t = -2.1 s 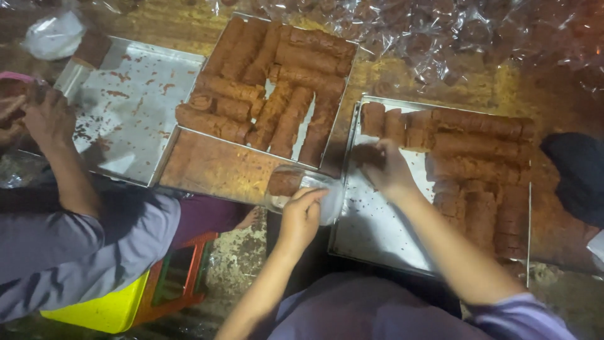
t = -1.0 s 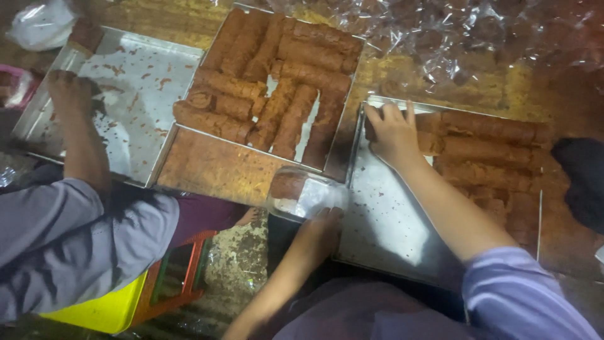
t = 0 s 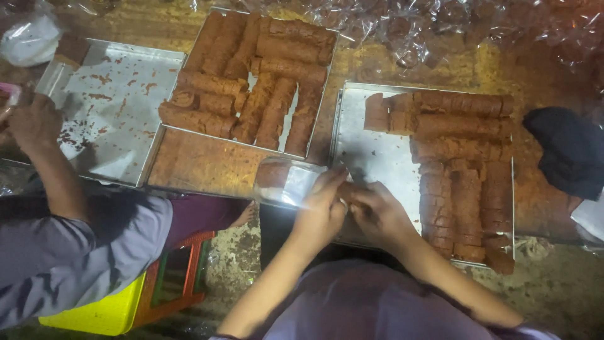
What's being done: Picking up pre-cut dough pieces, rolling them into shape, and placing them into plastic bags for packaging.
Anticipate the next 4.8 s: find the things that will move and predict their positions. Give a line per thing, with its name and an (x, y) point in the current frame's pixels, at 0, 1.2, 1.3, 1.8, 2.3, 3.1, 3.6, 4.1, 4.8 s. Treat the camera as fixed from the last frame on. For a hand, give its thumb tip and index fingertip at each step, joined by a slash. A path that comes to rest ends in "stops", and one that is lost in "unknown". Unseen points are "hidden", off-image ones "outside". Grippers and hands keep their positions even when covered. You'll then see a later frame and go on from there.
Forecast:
crumbly brown dough slice: hidden hidden hidden (356, 200) (367, 173) (352, 185) (358, 198) (370, 182) (372, 184)
small clear plastic bag: hidden hidden hidden hidden (303, 182) (330, 175) (340, 183) (314, 188) (312, 186)
left hand: (336, 199)/(346, 173) (333, 202)/(343, 179) (337, 198)/(352, 178) (321, 204)/(321, 196) (317, 197)/(323, 190) (335, 194)/(338, 162) (343, 211)/(354, 179) (315, 206)/(319, 178) (309, 207)/(315, 182)
right hand: (351, 206)/(352, 193) (355, 202)/(365, 186) (351, 210)/(351, 190) (401, 168)/(425, 130) (368, 184)/(372, 155) (355, 194)/(354, 176) (359, 214)/(354, 190) (376, 184)/(379, 179) (376, 173)/(376, 172)

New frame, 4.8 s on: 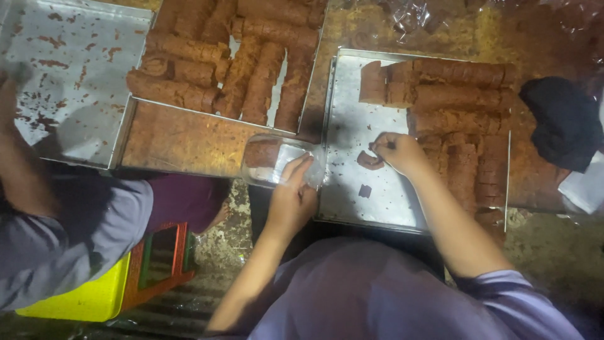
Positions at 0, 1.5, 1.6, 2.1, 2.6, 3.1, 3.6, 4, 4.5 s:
crumbly brown dough slice: (370, 161) (367, 160) (367, 160) (367, 156) (356, 178) (363, 180) hidden hidden hidden
brown dough slice: (373, 83) (373, 83) (373, 83) (373, 83) (373, 83) (373, 83) (375, 83) (368, 95) (358, 172)
small clear plastic bag: (310, 165) (311, 168) (312, 168) (312, 169) (341, 162) (346, 159) hidden hidden hidden
left hand: (306, 188)/(313, 161) (306, 190)/(313, 162) (307, 191)/(314, 162) (315, 192)/(323, 170) (353, 183)/(358, 162) (353, 190)/(363, 167) (318, 180)/(314, 181) (317, 179)/(320, 178) (324, 181)/(328, 181)
right hand: (375, 149)/(375, 148) (365, 174)/(373, 153) (364, 174)/(359, 144) (362, 160)/(360, 147) (362, 188)/(354, 174) (362, 189)/(364, 172) (386, 92)/(384, 58) (369, 119)/(359, 88) (352, 181)/(366, 143)

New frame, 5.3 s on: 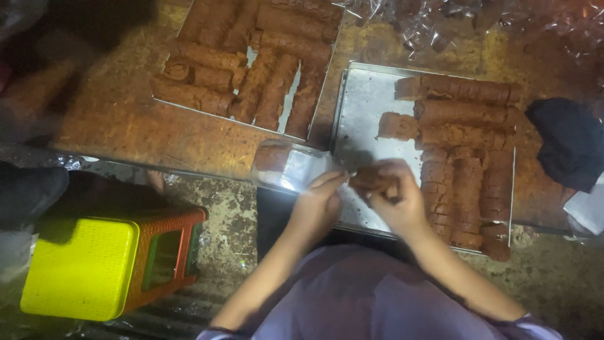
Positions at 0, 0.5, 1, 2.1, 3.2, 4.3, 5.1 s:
brown dough slice: hidden hidden (367, 187) (369, 168) (410, 154) hidden hidden
brown dough slice: hidden hidden hidden (381, 199) (381, 199) (376, 185) hidden
brown dough slice: (390, 126) (390, 126) (390, 126) (390, 126) (390, 126) (390, 126) (349, 175)
small clear plastic bag: (335, 176) (370, 181) hidden hidden hidden hidden hidden
small clear plastic bag: hidden hidden (308, 169) (311, 168) (412, 152) hidden hidden
left hand: (336, 192)/(350, 178) (379, 227)/(387, 217) (324, 182)/(323, 182) (320, 184)/(315, 186) (340, 187)/(338, 181) (364, 221)/(380, 206) (338, 190)/(341, 165)
right hand: (367, 188)/(379, 168) (376, 191)/(386, 175) (354, 198)/(368, 190) (400, 162)/(393, 141) (407, 158)/(417, 130) (380, 184)/(373, 183) (355, 186)/(364, 175)

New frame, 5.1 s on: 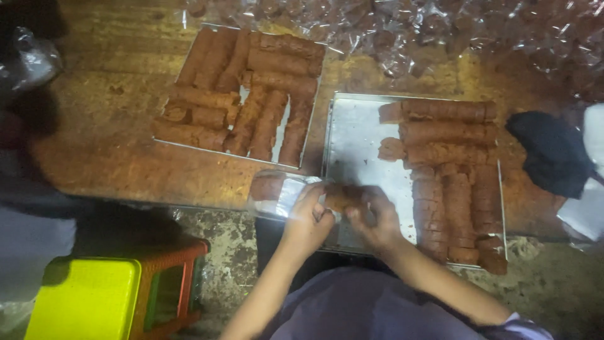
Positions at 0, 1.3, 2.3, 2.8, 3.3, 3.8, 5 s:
brown dough slice: (391, 149) (391, 149) (388, 152) (336, 197) (341, 197) (384, 171) hidden
brown dough slice: (390, 113) (390, 113) (390, 113) (390, 113) (390, 113) (390, 113) (353, 180)
small clear plastic bag: hidden hidden (303, 195) (331, 184) (337, 185) (377, 170) hidden
small clear plastic bag: hidden hidden hidden hidden hidden (306, 192) (347, 183)
left hand: (330, 213)/(331, 189) (337, 204)/(339, 172) (319, 212)/(313, 210) (333, 209)/(341, 183) (333, 204)/(337, 178) (337, 206)/(336, 197) (359, 222)/(369, 204)
right hand: (346, 208)/(355, 197) (349, 210)/(346, 193) (387, 150)/(401, 131) (337, 205)/(341, 203) (347, 205)/(338, 195) (378, 178)/(379, 171) (356, 200)/(360, 167)

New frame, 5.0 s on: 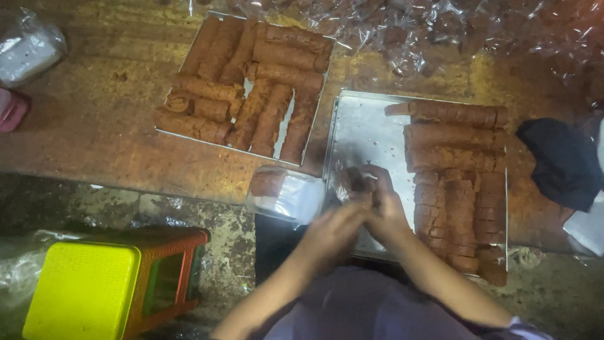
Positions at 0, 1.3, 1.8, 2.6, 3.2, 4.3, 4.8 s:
brown dough slice: (396, 110) (351, 191) (412, 212) hidden hidden hidden hidden
brown dough slice: hidden hidden hidden (437, 183) (437, 183) (424, 183) (352, 206)
small clear plastic bag: hidden (333, 178) (415, 218) hidden hidden hidden hidden
small clear plastic bag: hidden hidden hidden hidden hidden (300, 194) (332, 200)
left hand: (357, 226)/(368, 209) (345, 202)/(350, 173) (390, 263)/(412, 249) (371, 205)/(378, 188) (358, 208)/(368, 182) (306, 212)/(308, 208) (334, 216)/(342, 188)
right hand: (355, 203)/(361, 169) (353, 206)/(359, 195) (395, 212)/(389, 206) (375, 201)/(379, 193) (370, 217)/(380, 194) (416, 186)/(431, 177) (353, 209)/(359, 190)

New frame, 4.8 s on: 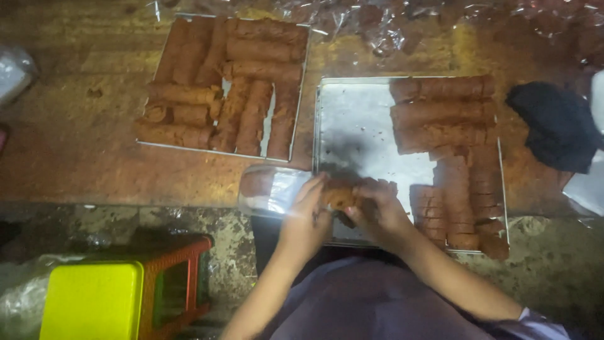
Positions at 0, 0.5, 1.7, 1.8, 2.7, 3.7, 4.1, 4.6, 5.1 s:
brown dough slice: (339, 197) (355, 206) hidden hidden hidden hidden hidden hidden hidden
brown dough slice: hidden (386, 191) (349, 212) (364, 205) hidden hidden hidden hidden hidden
brown dough slice: (426, 194) (426, 194) (426, 194) (426, 194) (426, 194) (402, 180) (395, 176) (378, 173) (366, 212)
brown dough slice: hidden hidden hidden hidden hidden hidden (402, 190) (366, 223) hidden
small clear plastic bag: (319, 194) (341, 181) hidden hidden hidden hidden hidden hidden hidden
small clear plastic bag: hidden hidden (336, 188) (348, 192) hidden hidden hidden hidden hidden
small clear plastic bag: hidden hidden hidden hidden hidden (291, 188) (295, 192) (304, 199) (357, 200)
left hand: (323, 210)/(327, 180) (351, 202)/(352, 189) (330, 208)/(340, 186) (347, 216)/(352, 202) (303, 202)/(305, 193) (303, 208)/(305, 201) (313, 203)/(316, 198) (318, 217)/(333, 204) (355, 211)/(358, 207)
right hand: (341, 201)/(345, 181) (343, 211)/(347, 208) (345, 230)/(337, 197) (337, 220)/(347, 209) (343, 201)/(348, 185) (428, 178)/(424, 150) (409, 160)/(405, 159) (387, 170)/(383, 157) (351, 222)/(356, 197)

